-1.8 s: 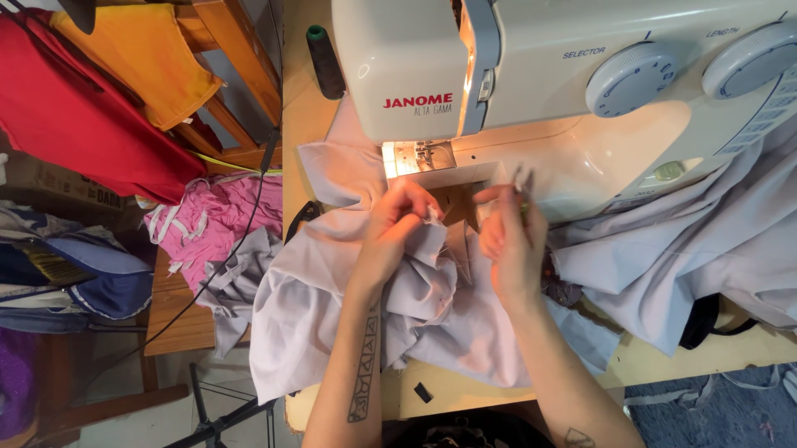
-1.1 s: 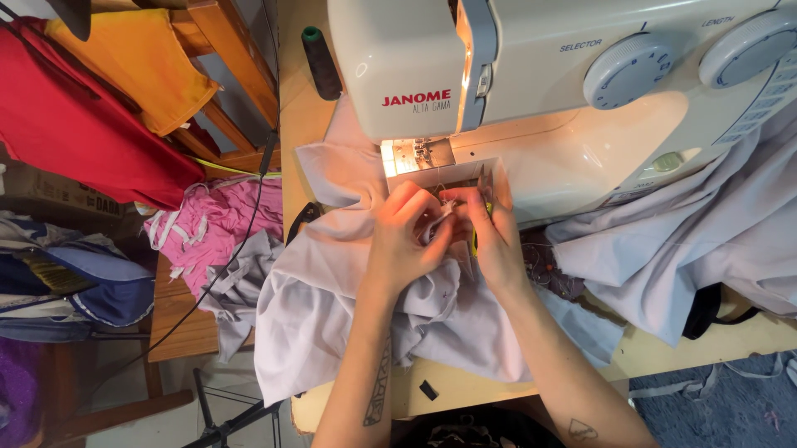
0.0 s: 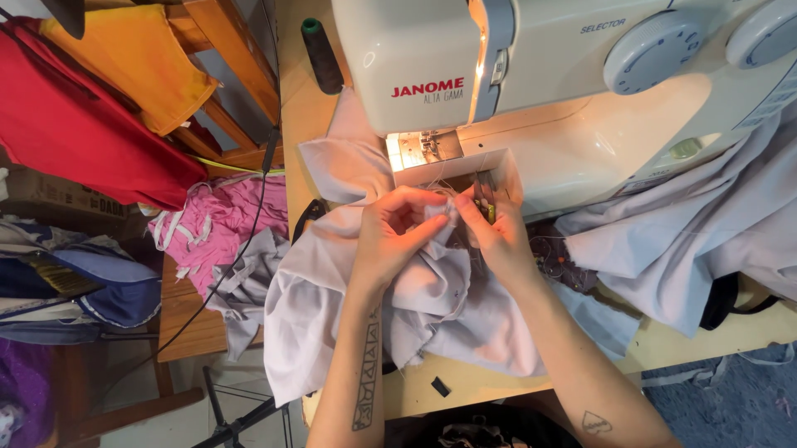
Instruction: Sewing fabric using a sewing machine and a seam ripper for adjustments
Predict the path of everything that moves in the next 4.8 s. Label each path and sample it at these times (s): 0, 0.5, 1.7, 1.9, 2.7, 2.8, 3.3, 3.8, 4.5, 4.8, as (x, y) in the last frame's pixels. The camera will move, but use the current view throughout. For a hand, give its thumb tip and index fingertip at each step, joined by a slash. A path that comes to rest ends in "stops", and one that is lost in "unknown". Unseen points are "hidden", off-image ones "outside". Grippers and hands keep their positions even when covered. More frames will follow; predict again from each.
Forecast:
yellow-handled thread snips: (486, 207) (495, 212) (484, 209) (485, 208) (466, 222) (466, 222) (468, 218) (469, 220) (475, 221) (464, 215)
left hand: (451, 220)/(447, 197) (436, 215)/(436, 197) (449, 221)/(438, 182) (453, 221)/(440, 185) (430, 206)/(406, 186) (430, 206)/(406, 186) (437, 213)/(410, 184) (439, 212)/(413, 187) (446, 216)/(417, 190) (439, 213)/(411, 191)
right hand: (459, 196)/(457, 211) (452, 215)/(463, 206) (454, 197)/(455, 211) (461, 194)/(456, 209) (446, 210)/(453, 231) (450, 211)/(455, 230) (453, 205)/(455, 234) (448, 207)/(453, 235) (458, 200)/(466, 243) (460, 206)/(461, 240)

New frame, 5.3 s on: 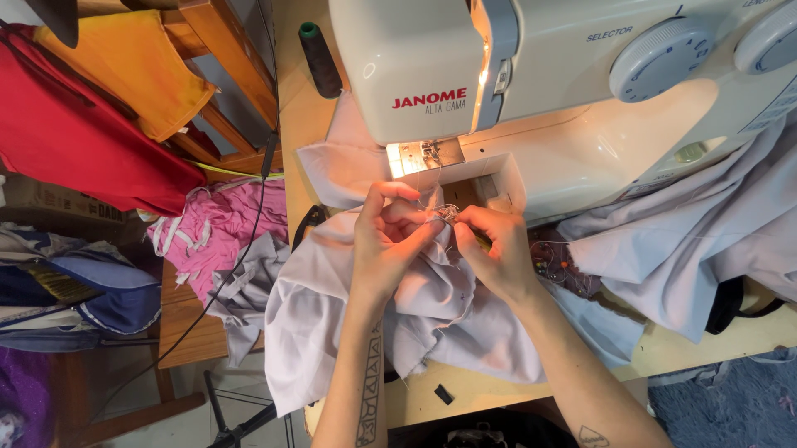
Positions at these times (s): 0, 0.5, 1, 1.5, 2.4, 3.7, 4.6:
yellow-handled thread snips: (474, 231) (476, 232) (477, 232) (491, 218) (478, 234) (466, 234) (465, 236)
left hand: (445, 221)/(418, 198) (448, 221)/(420, 198) (447, 223)/(420, 199) (442, 224)/(418, 199) (420, 230)/(428, 208) (436, 239)/(453, 204) (434, 217)/(429, 191)
right hand: (456, 222)/(457, 244) (456, 223)/(457, 242) (457, 228)/(456, 241) (477, 213)/(467, 214) (452, 230)/(447, 238) (458, 236)/(461, 253) (436, 243)/(446, 222)

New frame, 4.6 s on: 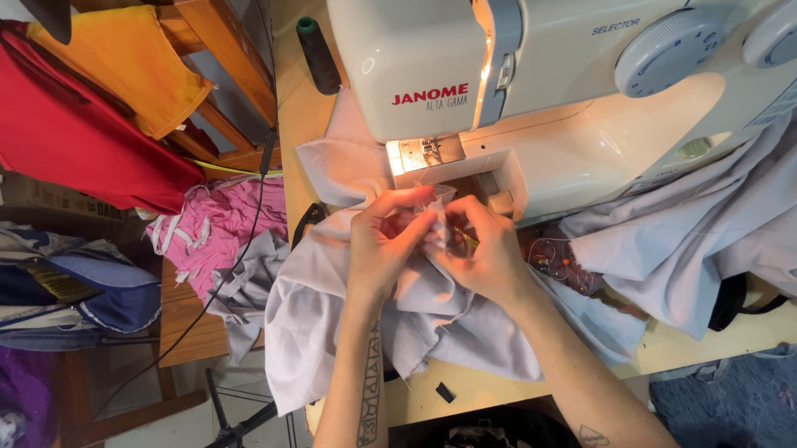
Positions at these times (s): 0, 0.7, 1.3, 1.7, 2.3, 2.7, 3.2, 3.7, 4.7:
yellow-handled thread snips: (464, 234) (510, 207) (506, 203) (509, 201) (517, 196) (516, 195) (514, 194) (513, 194) (494, 241)
left hand: (433, 215)/(428, 188) (349, 191)/(352, 184) (415, 200)/(411, 155) (407, 184)/(385, 153) (423, 166)/(418, 171) (428, 178)/(426, 178) (410, 176)/(411, 176) (376, 175)/(409, 141) (424, 200)/(441, 188)
right hand: (435, 241)/(445, 220) (483, 205)/(485, 196) (467, 201)/(484, 190) (469, 195)/(485, 196) (476, 191)/(491, 193) (482, 188)/(490, 189) (483, 189)/(485, 183) (479, 190)/(483, 184) (459, 208)/(454, 222)

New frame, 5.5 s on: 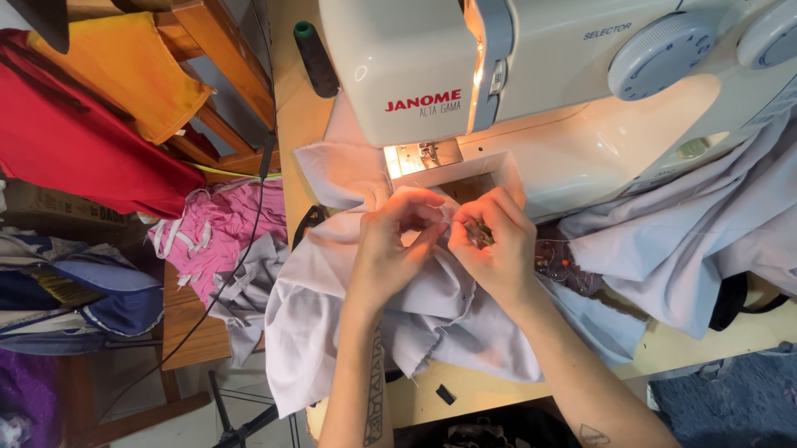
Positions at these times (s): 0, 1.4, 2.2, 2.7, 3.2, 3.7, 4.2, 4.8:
pale lavender pinned fabric: (413, 296) (411, 297) (410, 292) (408, 293) (411, 289) (408, 286) stops
yellow-handled thread snips: (478, 233) (479, 232) (492, 212) (477, 232) (470, 213) (468, 192) hidden hidden
left hand: (444, 225)/(442, 203) (415, 215)/(422, 202) (417, 201)/(417, 219) (413, 190)/(409, 195) (400, 182)/(430, 175) (417, 171)/(418, 165) (420, 168)/(416, 162) (415, 168)/(409, 162)
right hand: (465, 220)/(463, 224) (440, 233)/(438, 234) (457, 204)/(462, 213) (449, 217)/(450, 227) (453, 191)/(440, 168) (451, 174)/(443, 147) (492, 96)/(475, 108) (467, 79)/(447, 102)

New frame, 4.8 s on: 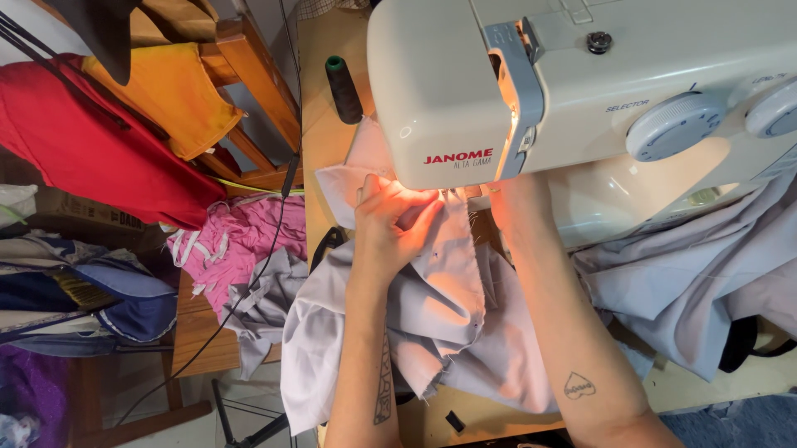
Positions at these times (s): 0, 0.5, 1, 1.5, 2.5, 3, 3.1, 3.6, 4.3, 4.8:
yellow-handled thread snips: hidden hidden (522, 191) (632, 264) (666, 242) (665, 242) (664, 242) (591, 240) (501, 237) (504, 235)
left hand: (439, 202)/(433, 197) (438, 201)/(436, 197) (440, 202)/(437, 197) (438, 203)/(435, 223) (442, 202)/(425, 220) (441, 204)/(435, 208) (440, 205)/(437, 204) (438, 206)/(434, 213) (438, 208)/(436, 206) (435, 205)/(435, 193)
right hand: (492, 124)/(472, 143) (488, 131)/(468, 155) (509, 168)/(490, 192) (667, 250)/(654, 219) (657, 236)/(657, 246) (652, 237)/(658, 266) (653, 237)/(658, 264) (633, 250)/(618, 220) (457, 239)/(468, 239) (457, 233)/(465, 236)

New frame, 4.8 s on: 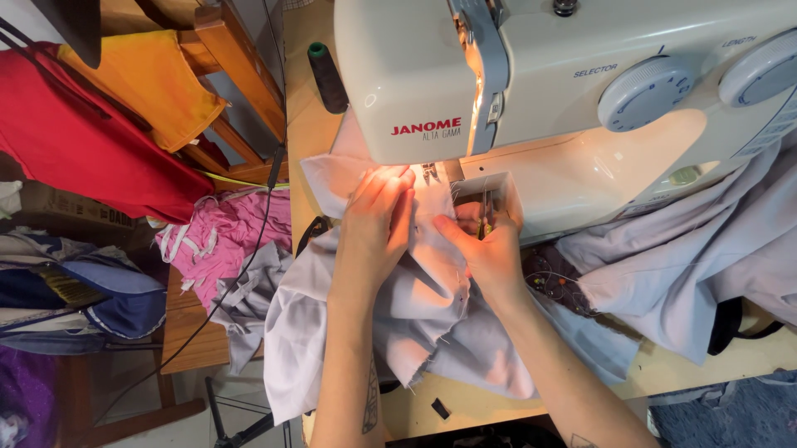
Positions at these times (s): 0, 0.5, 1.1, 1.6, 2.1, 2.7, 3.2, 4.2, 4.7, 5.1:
pale lavender pinned fabric: (412, 295) (415, 294) (414, 295) (420, 292) (421, 312) stops
yellow-handled thread snips: (484, 220) (487, 219) (487, 219) (475, 251) (488, 248) (479, 276) (480, 273) hidden hidden hidden
white hinged bobbin cover: (473, 184) (473, 184) (473, 184) (473, 184) (473, 184) (464, 196) (453, 211) hidden hidden hidden
left hand: (414, 190)/(413, 178) (416, 186)/(415, 178) (419, 190)/(414, 174) (454, 273)/(425, 204) (378, 235)/(404, 226) (398, 195)/(389, 192) (413, 198)/(379, 161) (384, 206)/(391, 188) (399, 210)/(389, 183) (399, 209)/(394, 191)
right hand: (437, 219)/(446, 222) (436, 214)/(446, 217) (438, 216)/(447, 220) (459, 231)/(435, 220) (465, 247)/(467, 244) (478, 287)/(481, 271) (458, 265)/(456, 246) (432, 188)/(448, 210) (443, 202)/(438, 215) (435, 207)/(439, 219)

